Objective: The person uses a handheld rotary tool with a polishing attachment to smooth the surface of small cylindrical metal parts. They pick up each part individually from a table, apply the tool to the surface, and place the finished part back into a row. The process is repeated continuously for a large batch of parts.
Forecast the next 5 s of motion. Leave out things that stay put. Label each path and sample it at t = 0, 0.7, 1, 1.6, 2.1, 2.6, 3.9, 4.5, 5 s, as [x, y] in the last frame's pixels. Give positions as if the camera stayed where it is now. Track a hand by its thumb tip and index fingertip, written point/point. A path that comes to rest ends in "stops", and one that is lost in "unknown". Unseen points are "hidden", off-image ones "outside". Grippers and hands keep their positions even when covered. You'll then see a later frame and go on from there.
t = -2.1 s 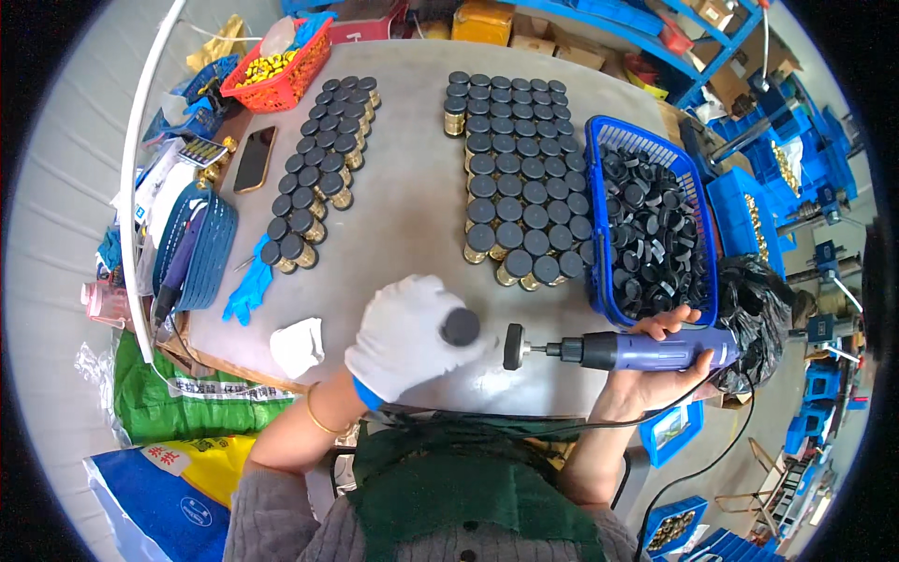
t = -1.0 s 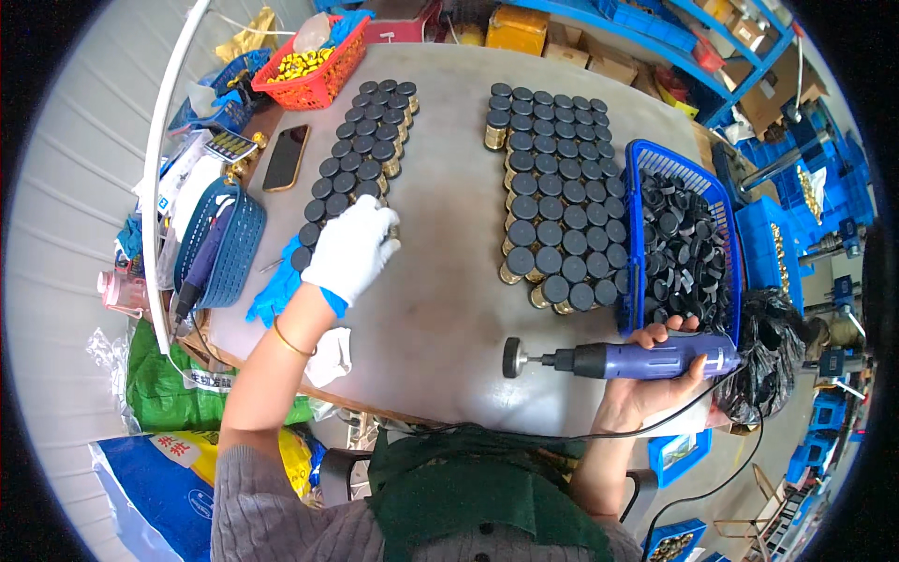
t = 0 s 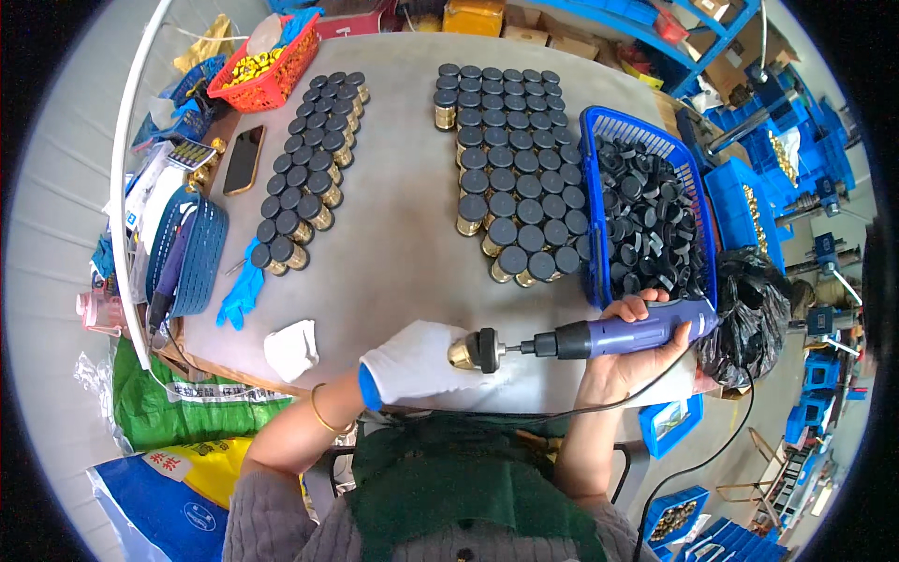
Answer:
purple rotary tool: [611, 336] [629, 346] [610, 340] [613, 330] [600, 330] [627, 332] [616, 349] [610, 333] [600, 332]
brass cylinder with black caps: [465, 351] [436, 315] [461, 362] [409, 297] [355, 264] [309, 236] stops
brass cylinder with black caps: [471, 212] [471, 212] [471, 212] [471, 212] [471, 212] [449, 277] [472, 363] [328, 283] [303, 260]
left hand: [478, 374]/[463, 365] [466, 332]/[443, 324] [474, 387]/[466, 368] [424, 320]/[405, 292] [365, 237]/[371, 213] [435, 280]/[440, 272] [481, 378]/[462, 365] [348, 296]/[341, 273] [431, 224]/[438, 196]
right hand: [692, 329]/[668, 298] [707, 348]/[690, 309] [686, 332]/[663, 305] [682, 328]/[664, 291] [671, 322]/[653, 287] [696, 333]/[677, 300] [688, 344]/[666, 314] [682, 329]/[668, 291] [672, 325]/[655, 287]

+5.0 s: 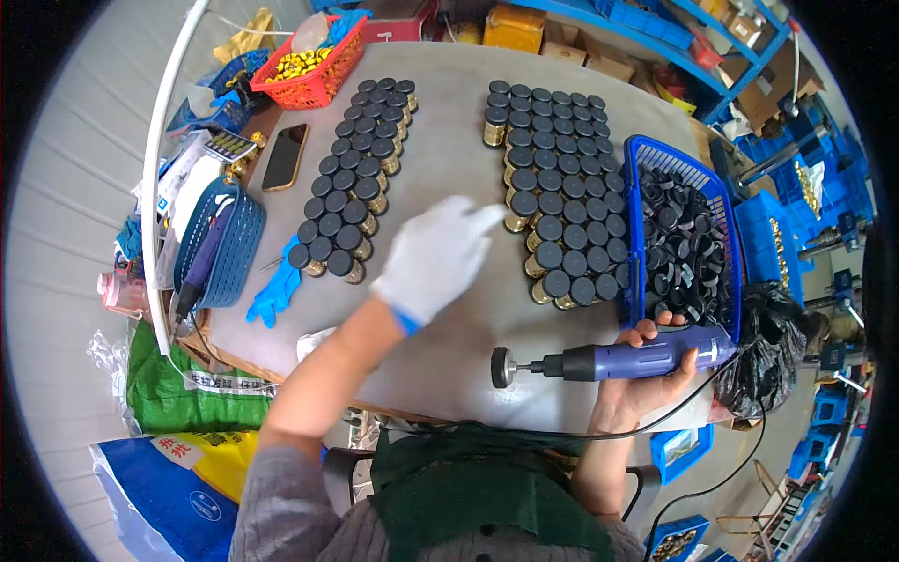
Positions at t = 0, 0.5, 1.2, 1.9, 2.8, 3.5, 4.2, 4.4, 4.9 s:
purple rotary tool: [629, 358] [657, 356] [659, 365] [647, 361] [631, 332] [665, 353] [662, 379] [672, 379] [659, 366]
brass cylinder with black caps: [521, 209] [495, 316] [507, 349] [511, 359] [419, 97] stops
brass cylinder with black caps: [494, 125] [494, 125] [494, 125] [494, 125] [494, 125] [495, 307] [520, 370] [488, 341] [521, 360]
left hand: [477, 242]/[485, 215] [491, 334]/[497, 324] [520, 363]/[499, 342] [515, 376]/[498, 355] [425, 103]/[433, 85] [488, 336]/[490, 326] [528, 380]/[513, 363] [513, 357]/[509, 336] [525, 374]/[513, 354]
right hand: [698, 356]/[684, 318] [723, 363]/[708, 327] [725, 370]/[716, 330] [717, 364]/[698, 331] [704, 326]/[681, 292] [736, 358]/[719, 319] [734, 385]/[724, 348] [738, 386]/[728, 348] [728, 374]/[712, 337]

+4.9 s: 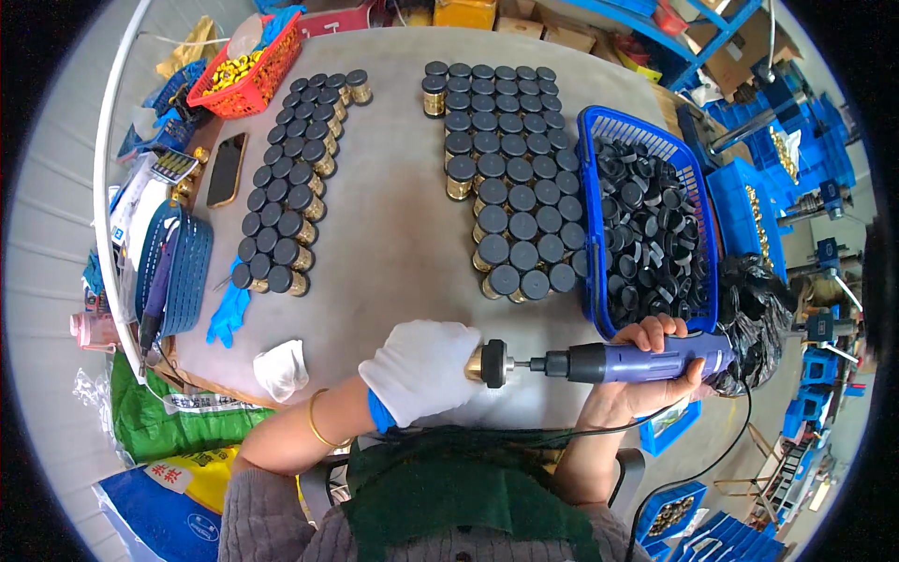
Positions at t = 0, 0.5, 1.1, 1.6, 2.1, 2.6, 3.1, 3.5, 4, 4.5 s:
purple rotary tool: [628, 361] [610, 340] [600, 333] [631, 350] [628, 360] [645, 356] [622, 352] [633, 340] [615, 329] [612, 332]
brass cylinder with black caps: [475, 364] [373, 121] [349, 101] stops
brass cylinder with black caps: [434, 94] [434, 94] [435, 86] [406, 117] [474, 372] [455, 339] [469, 361] [450, 300] [344, 113] [344, 117]
left hand: [481, 378]/[467, 357] [385, 139]/[381, 119] [433, 107]/[437, 77] [386, 124]/[382, 120] [485, 388]/[466, 368] [479, 345]/[459, 323] [475, 378]/[455, 359] [461, 318]/[439, 275] [354, 129]/[357, 117] [436, 90]/[428, 72]
right hand: [705, 368]/[686, 327] [690, 338]/[670, 292] [679, 323]/[653, 282] [705, 352]/[686, 307] [707, 358]/[686, 321] [716, 364]/[704, 323] [697, 351]/[674, 318] [711, 352]/[696, 308] [691, 333]/[671, 289] [692, 334]/[668, 286]

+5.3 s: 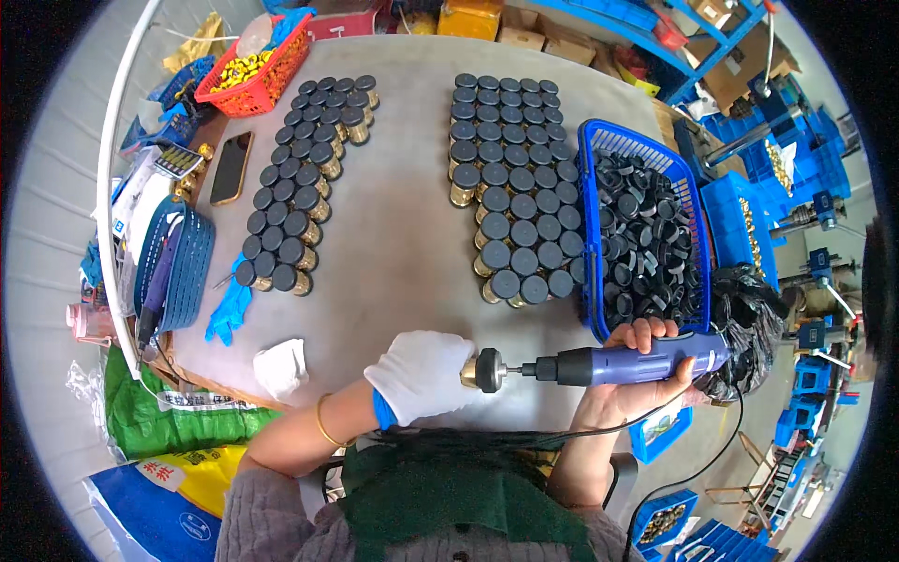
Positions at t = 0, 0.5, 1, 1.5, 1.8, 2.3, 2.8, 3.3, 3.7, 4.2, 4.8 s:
purple rotary tool: [621, 364] [638, 366] [620, 362] [621, 352] [617, 347] [620, 356] [619, 361] [641, 368] [614, 360] [607, 355] [610, 339]
brass cylinder with black caps: [473, 371] [439, 336] [475, 364] [374, 152] [360, 137] [378, 141] [378, 141] [378, 141] [378, 141] [378, 141] [385, 123]
brass cylinder with black caps: [464, 184] [464, 184] [464, 184] [464, 184] [464, 184] [464, 183] [469, 370] [447, 322] [467, 375] [461, 349] [365, 187]
left hand: [480, 385]/[461, 368] [469, 349]/[460, 332] [479, 377]/[460, 360] [384, 172]/[380, 154] [365, 155]/[369, 139] [457, 198]/[463, 171] [473, 391]/[462, 374] [475, 337]/[443, 312] [473, 395]/[464, 372] [470, 353]/[445, 334] [402, 140]/[401, 120]
right hand: [696, 363]/[674, 330] [708, 371]/[698, 326] [692, 365]/[672, 332] [698, 356]/[684, 316] [692, 349]/[676, 307] [696, 359]/[680, 315] [700, 359]/[678, 323] [711, 378]/[702, 337] [693, 359]/[671, 328] [685, 361]/[667, 321] [683, 341]/[667, 300]

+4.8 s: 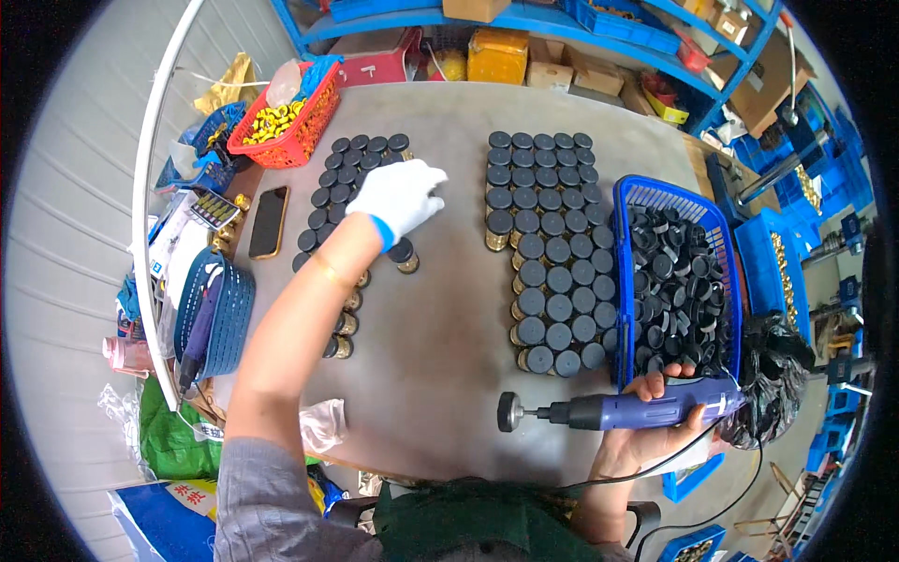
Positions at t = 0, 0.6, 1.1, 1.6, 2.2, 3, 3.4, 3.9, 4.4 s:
purple rotary tool: [635, 409] [627, 412] [626, 416] [632, 426] [646, 439] [638, 444] [652, 435] [653, 434] [638, 437]
brass cylinder with black caps: [419, 192] [393, 210] [383, 205] stops
brass cylinder with black caps: [403, 254] [403, 254] [402, 260] [382, 228] stops
brass cylinder with black caps: [499, 228] [499, 228] [499, 228] [499, 228] [476, 262] [501, 451] [498, 451] [491, 434] [503, 447]
left hand: [436, 206]/[435, 184] [396, 217]/[402, 202] [411, 264]/[407, 245] [388, 243]/[391, 220] [469, 263]/[457, 250] [512, 463]/[498, 447] [503, 466]/[505, 448] [503, 455]/[492, 434] [508, 459]/[496, 445]
right hand: [705, 410]/[693, 368] [702, 407]/[684, 366] [703, 413]/[684, 372] [707, 423]/[688, 383] [720, 443]/[704, 399] [714, 444]/[701, 407] [721, 434]/[708, 402] [721, 430]/[706, 401] [708, 437]/[692, 405]

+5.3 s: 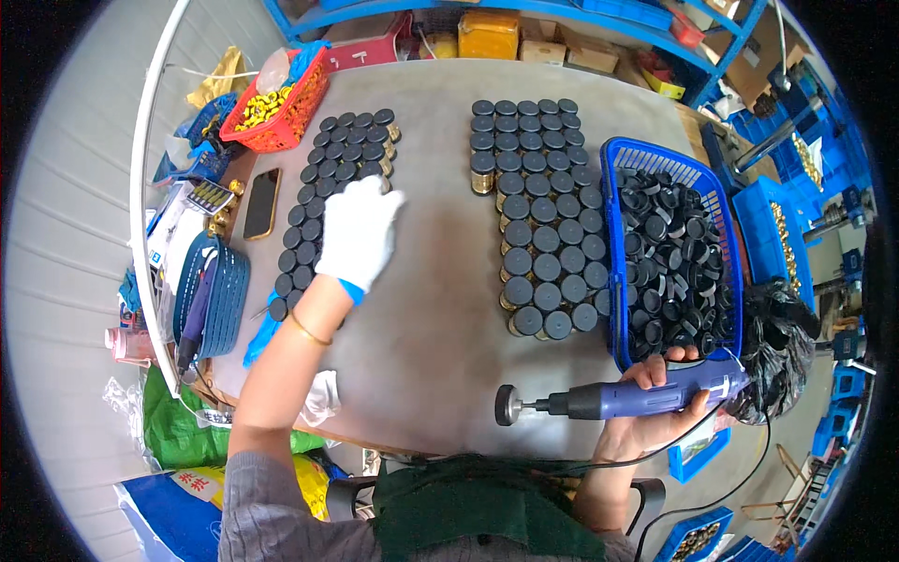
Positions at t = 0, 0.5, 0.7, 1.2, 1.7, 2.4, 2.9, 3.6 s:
purple rotary tool: [635, 398] [647, 394] [645, 388] [637, 403] [649, 395] [648, 390] [645, 404] [663, 408]
brass cylinder with black caps: [482, 170] [456, 237] [476, 382] [497, 409] [486, 402] [465, 356] [353, 237] [357, 244]
brass cylinder with black caps: [525, 322] [525, 322] [525, 322] [525, 322] [525, 322] [525, 322] [525, 322] [513, 382]
left hand: [390, 216]/[401, 196] [449, 242]/[453, 234] [479, 407]/[488, 392] [511, 424]/[494, 407] [487, 426]/[494, 406] [470, 371]/[452, 346] [375, 248]/[376, 229] [503, 385]/[500, 385]
right hand: [710, 396]/[696, 350] [723, 400]/[709, 357] [725, 389]/[707, 348] [712, 403]/[697, 365] [720, 393]/[706, 360] [722, 399]/[710, 353] [720, 412]/[713, 363] [730, 418]/[722, 380]

